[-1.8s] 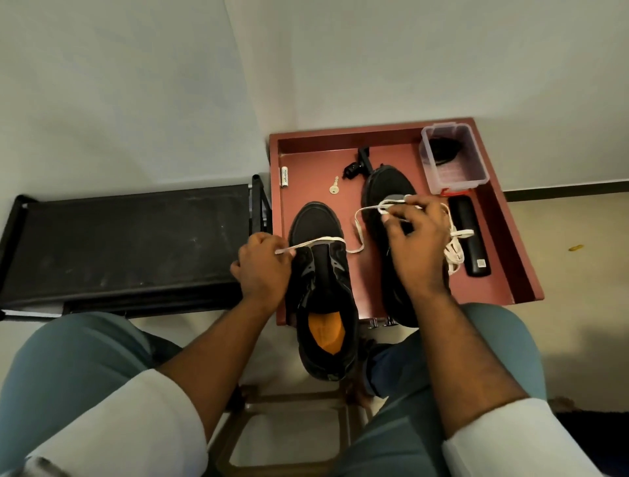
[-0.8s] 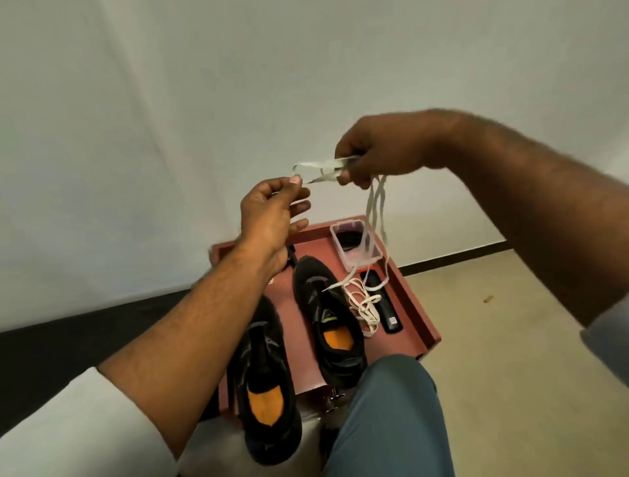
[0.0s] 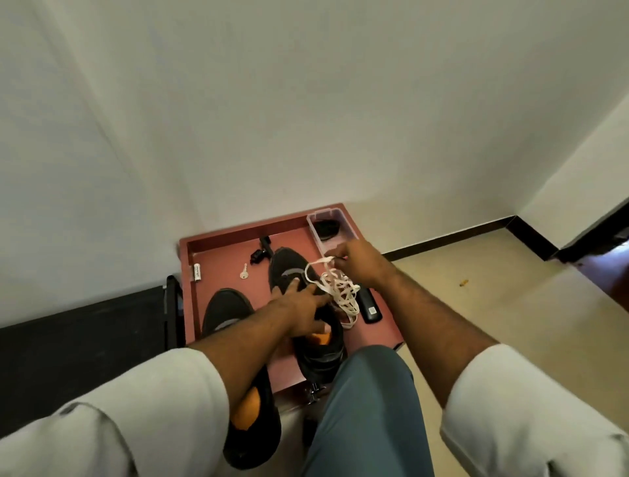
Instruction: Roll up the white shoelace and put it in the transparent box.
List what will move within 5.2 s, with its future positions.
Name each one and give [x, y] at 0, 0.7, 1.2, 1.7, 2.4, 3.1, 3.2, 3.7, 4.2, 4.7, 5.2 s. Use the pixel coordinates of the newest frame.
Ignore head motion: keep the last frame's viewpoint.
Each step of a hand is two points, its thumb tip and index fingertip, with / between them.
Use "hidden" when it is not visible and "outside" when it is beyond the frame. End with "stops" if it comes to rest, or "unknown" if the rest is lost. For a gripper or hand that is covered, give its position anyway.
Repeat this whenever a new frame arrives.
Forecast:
white shoelace: [329, 275] [331, 284] [298, 312] [270, 317] [238, 314] [220, 338] [205, 344] [182, 318] [176, 323] [194, 266] [187, 239]
black shoe with orange insole: [308, 315] [291, 323] stops
left hand: [326, 332]/[328, 294] [336, 288]/[333, 261] [282, 308]/[288, 254] [261, 242]/[274, 247] [228, 266]/[247, 272] [183, 264]/[193, 238] [190, 259]/[195, 248] [163, 318]/[173, 329] [153, 234]/[160, 239] [147, 258]/[159, 284] [187, 252]/[202, 281]
right hand: [333, 263]/[328, 261] [332, 271]/[330, 266] [326, 239]/[322, 233] [263, 270]/[267, 265] [227, 267]/[212, 260] [260, 345]/[261, 348] [212, 402]/[190, 403] [224, 264]/[203, 245] [139, 391]/[88, 385] [225, 268]/[214, 250] [156, 232]/[110, 207]

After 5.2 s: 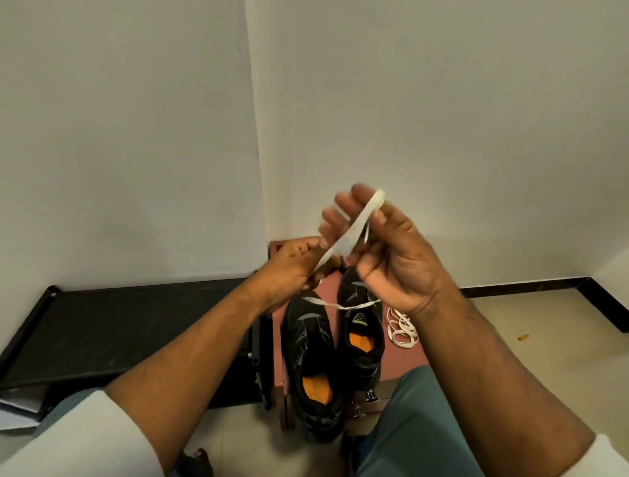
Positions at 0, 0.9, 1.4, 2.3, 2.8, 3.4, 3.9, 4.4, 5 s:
white shoelace: [356, 228] [338, 228] [328, 227] [328, 220] [332, 267] [385, 255] [394, 252] [404, 258] [402, 246]
left hand: [334, 241]/[340, 264] [311, 257]/[314, 275] [318, 246]/[322, 254] [318, 285]/[321, 294] [319, 254]/[326, 255] [340, 243]/[340, 229] [376, 268]/[389, 261] [389, 265]/[396, 268] [385, 272]/[383, 263]
right hand: [363, 217]/[347, 198] [340, 220]/[326, 206] [332, 218]/[305, 201] [327, 221]/[316, 202] [327, 268]/[312, 274] [378, 263]/[371, 268] [387, 260]/[378, 257] [401, 262]/[391, 261] [402, 255]/[398, 259]

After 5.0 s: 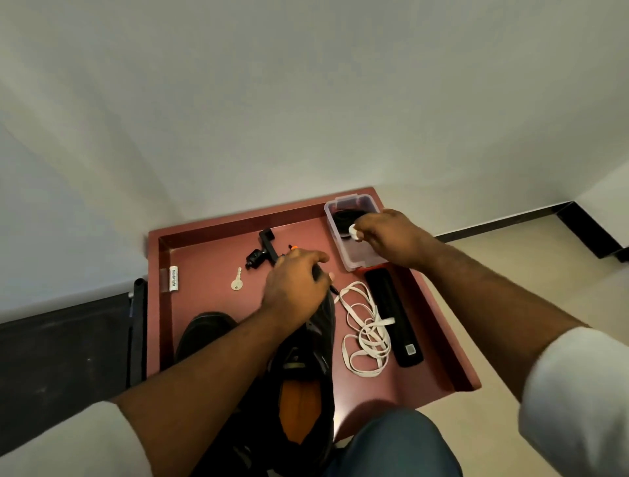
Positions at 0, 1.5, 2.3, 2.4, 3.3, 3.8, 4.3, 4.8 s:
white shoelace: [355, 232] [363, 260] stops
white shoelace: [366, 329] [363, 332] outside outside outside outside outside outside
left hand: [332, 271]/[329, 253] [322, 327]/[319, 292] outside outside outside unknown
right hand: [359, 233]/[354, 238] [373, 331]/[364, 316] unknown

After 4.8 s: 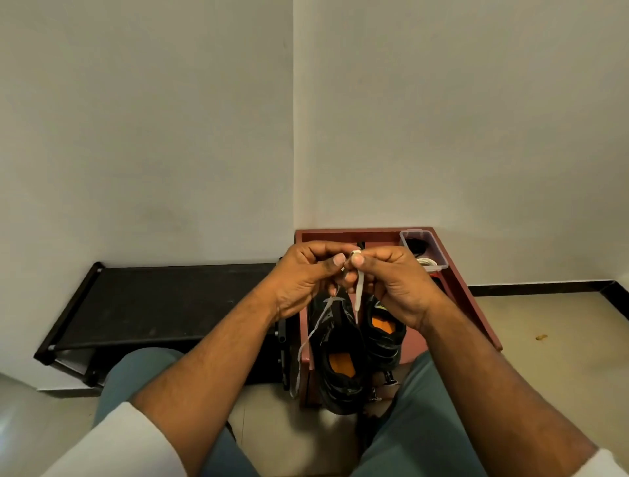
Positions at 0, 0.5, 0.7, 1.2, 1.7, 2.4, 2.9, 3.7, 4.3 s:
white shoelace: [339, 290] [354, 263] [360, 259] [339, 273] [340, 287] [351, 270] [328, 281] [356, 242] [314, 261]
left hand: [345, 260]/[357, 252] [342, 251]/[348, 248] [349, 277]/[353, 277] [322, 249]/[324, 242] [333, 240]/[339, 236] [329, 279]/[346, 283] [318, 229]/[321, 220] [325, 278]/[332, 298] [298, 227]/[315, 221]
right hand: [352, 258]/[343, 264] [356, 271]/[341, 265] [368, 235]/[365, 218] [348, 282]/[354, 288] [340, 307]/[327, 304] [357, 239]/[347, 229] [341, 320]/[352, 334] [359, 221]/[347, 214] [330, 315]/[330, 323]

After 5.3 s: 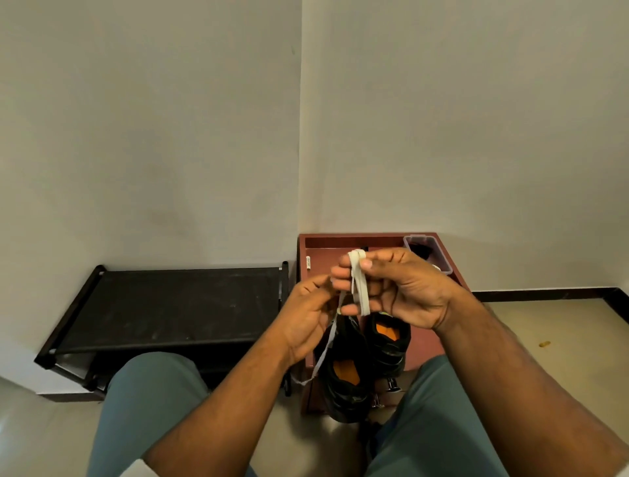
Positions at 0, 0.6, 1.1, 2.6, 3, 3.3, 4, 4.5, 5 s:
white shoelace: [359, 280] [337, 291] [367, 237] [349, 279] [347, 248] [379, 282] [430, 256] [425, 250] [427, 260]
left hand: [343, 281]/[357, 280] [322, 272]/[323, 289] [344, 269]/[350, 282] [336, 279]/[341, 273] [345, 275]/[350, 273] [380, 290]/[358, 253] [436, 268]/[421, 233] [432, 262]/[438, 235] [429, 268]/[426, 264]
right hand: [358, 269]/[336, 266] [344, 302]/[342, 317] [378, 226]/[354, 215] [353, 269]/[324, 258] [345, 260]/[331, 253] [384, 269]/[369, 261] [427, 257]/[420, 252] [430, 258]/[432, 262] [426, 268]/[420, 270]

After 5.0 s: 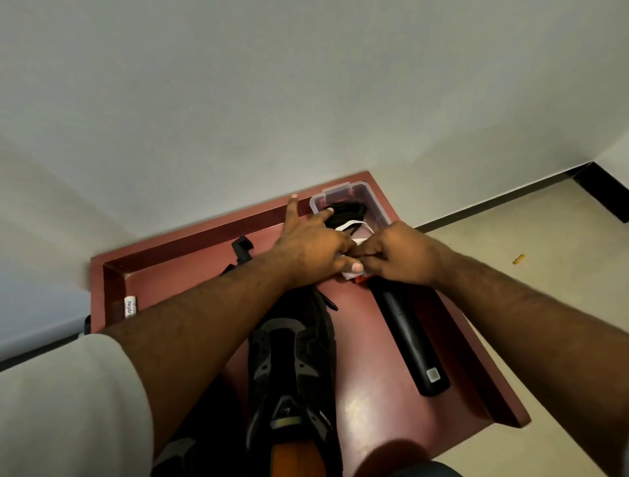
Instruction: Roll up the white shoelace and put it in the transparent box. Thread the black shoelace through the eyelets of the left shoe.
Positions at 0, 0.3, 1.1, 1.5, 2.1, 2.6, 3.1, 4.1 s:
white shoelace: [358, 241] [361, 249] [362, 254] [363, 254] [364, 248] stops
black shoelace: [345, 213] [345, 213] [345, 213] [345, 213] [341, 215] [342, 216] [317, 123] outside
left hand: [363, 262]/[358, 243] [346, 230]/[340, 215] [345, 231]/[338, 231] [346, 246]/[349, 240] [321, 214]/[326, 195] [318, 211]/[320, 193] [312, 188]/[280, 106] outside
right hand: [358, 260]/[347, 262] [371, 225]/[362, 218] [355, 217]/[349, 204] [369, 230]/[370, 225] [350, 205]/[344, 197] [347, 209]/[344, 196] [330, 111]/[325, 99] outside

